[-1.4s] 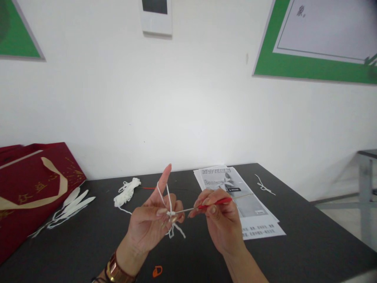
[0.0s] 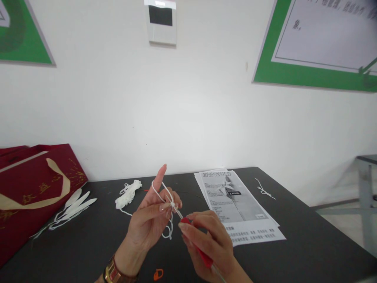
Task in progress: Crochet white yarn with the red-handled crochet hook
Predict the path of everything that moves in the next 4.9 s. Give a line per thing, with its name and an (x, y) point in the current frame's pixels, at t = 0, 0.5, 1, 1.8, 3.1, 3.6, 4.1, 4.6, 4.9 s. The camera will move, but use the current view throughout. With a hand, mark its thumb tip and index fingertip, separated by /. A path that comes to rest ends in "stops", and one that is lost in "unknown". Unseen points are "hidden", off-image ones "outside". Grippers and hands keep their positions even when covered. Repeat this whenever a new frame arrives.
red-handled crochet hook: (199, 249) (190, 231) (205, 242) (220, 204) (219, 204) (198, 234) (202, 239) (225, 223) (224, 216)
white working yarn: (172, 204) (174, 199) (175, 201) (179, 208) (177, 206) (182, 197) (181, 197) (190, 200) (187, 207)
left hand: (168, 203)/(166, 165) (171, 198)/(142, 164) (175, 199)/(154, 165) (179, 204)/(166, 166) (177, 201)/(165, 165) (178, 199)/(162, 167) (178, 199)/(168, 171) (189, 206)/(181, 178) (167, 184)/(171, 174)
right hand: (190, 236)/(182, 229) (189, 238)/(179, 228) (194, 232)/(188, 221) (218, 201)/(211, 205) (218, 199)/(212, 203) (193, 235)/(187, 225) (195, 234)/(189, 221) (197, 208)/(194, 204) (194, 210)/(193, 209)

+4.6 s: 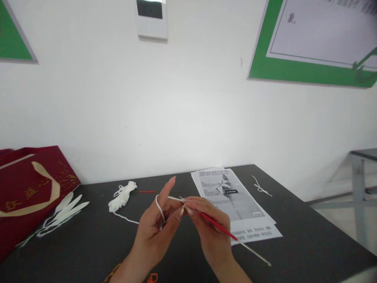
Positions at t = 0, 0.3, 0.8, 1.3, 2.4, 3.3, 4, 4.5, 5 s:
red-handled crochet hook: (218, 226) (217, 219) (226, 211) (214, 202) (220, 208) (214, 230) (211, 216) (209, 214) (198, 235)
white working yarn: (181, 203) (179, 210) (187, 220) (181, 223) (186, 212) (183, 205) (178, 199) (176, 201) (172, 197)
left hand: (181, 209)/(173, 179) (158, 186)/(163, 174) (143, 183)/(150, 183) (169, 186)/(182, 191) (183, 203)/(163, 222) (184, 204)/(184, 186) (179, 201)/(177, 183) (177, 199)/(168, 179) (173, 196)/(159, 177)
right hand: (189, 211)/(186, 207) (186, 213)/(185, 212) (195, 224)/(197, 221) (187, 221)/(185, 220) (194, 216)/(193, 212) (191, 213)/(183, 210) (188, 212)/(196, 208) (192, 208)/(193, 205) (184, 224)/(179, 217)

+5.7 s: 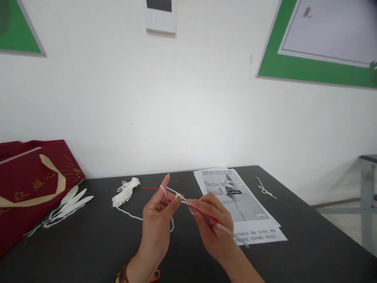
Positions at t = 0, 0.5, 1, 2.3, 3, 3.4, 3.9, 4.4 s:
red-handled crochet hook: (207, 217) (204, 223) (209, 200) (220, 199) (220, 201) (217, 200) (209, 198) (209, 199)
white working yarn: (178, 197) (181, 199) (180, 198) (180, 203) (182, 205) (179, 204) (174, 199) (175, 197)
left hand: (179, 195)/(166, 176) (182, 199)/(175, 177) (181, 197)/(175, 177) (181, 203)/(178, 177) (188, 207)/(184, 179) (187, 203)/(183, 180) (182, 197)/(175, 174) (180, 195)/(169, 171)
right hand: (194, 211)/(188, 202) (191, 213)/(185, 205) (200, 199)/(201, 195) (215, 201)/(217, 199) (216, 202)/(217, 200) (212, 201)/(214, 200) (206, 195)/(203, 196) (206, 195)/(202, 192)

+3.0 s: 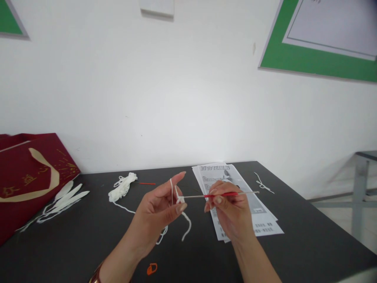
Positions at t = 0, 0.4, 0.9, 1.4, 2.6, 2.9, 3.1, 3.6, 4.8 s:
red-handled crochet hook: (220, 196) (216, 195) (208, 193) (207, 194) (203, 195) (200, 192) (204, 193) (200, 194) (190, 216)
white working yarn: (180, 200) (176, 199) (171, 194) (172, 192) (178, 194) (176, 193) (178, 194) (178, 195) (175, 192)
left hand: (185, 202)/(182, 174) (184, 199)/(181, 175) (180, 192)/(173, 168) (177, 190)/(166, 165) (182, 194)/(167, 166) (181, 192)/(163, 163) (183, 193)/(166, 164) (185, 193)/(174, 166) (177, 192)/(165, 164)
right hand: (215, 197)/(216, 195) (211, 196)/(213, 195) (205, 190)/(201, 191) (205, 190)/(200, 187) (201, 192)/(197, 190) (201, 189)/(195, 188) (201, 190)/(197, 190) (199, 189)/(193, 190) (190, 218)/(179, 208)

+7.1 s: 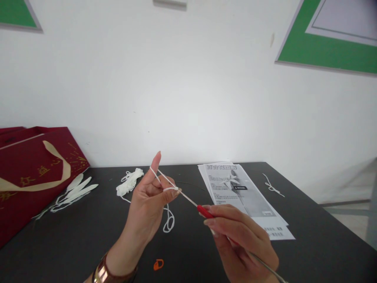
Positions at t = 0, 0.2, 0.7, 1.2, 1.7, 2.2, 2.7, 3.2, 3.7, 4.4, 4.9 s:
red-handled crochet hook: (223, 226) (224, 228) (225, 229) (225, 225) (229, 204) (219, 197) (212, 192) (207, 194) (209, 194) (213, 192) (213, 193)
white working yarn: (176, 189) (176, 190) (175, 189) (176, 191) (179, 198) (182, 208) (187, 199) (189, 197) (189, 200) (186, 203) (182, 205)
left hand: (178, 187)/(160, 154) (178, 188)/(157, 154) (177, 191)/(151, 156) (178, 195)/(156, 161) (184, 195)/(172, 160) (184, 216)/(192, 177) (196, 204)/(194, 178) (199, 201)/(195, 179) (195, 204)/(187, 166) (191, 208)/(187, 167) (185, 211)/(190, 169)
right hand: (218, 230)/(207, 226) (217, 228)/(208, 223) (219, 229)/(211, 222) (221, 225)/(214, 219) (223, 200)/(223, 200) (224, 186)/(223, 197) (213, 185)/(213, 190) (213, 185)/(209, 190) (216, 184)/(210, 190) (220, 182)/(214, 188) (220, 183)/(215, 190)

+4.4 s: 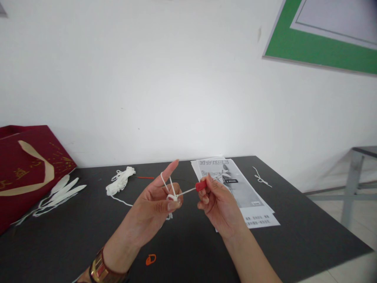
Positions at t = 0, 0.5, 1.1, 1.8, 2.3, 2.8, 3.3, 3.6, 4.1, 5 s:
red-handled crochet hook: (202, 186) (201, 186) (200, 187) (204, 187) (203, 187) (205, 187) (205, 188) (205, 187) (204, 187) (210, 187)
left hand: (178, 201)/(176, 162) (171, 205)/(179, 164) (176, 204)/(179, 166) (177, 192)/(177, 166) (180, 194)/(175, 163) stops
right hand: (208, 175)/(203, 181) (208, 176)/(203, 183) (206, 177)/(202, 187) (206, 179)/(207, 185) (207, 177)/(209, 186) (210, 175)/(211, 187) stops

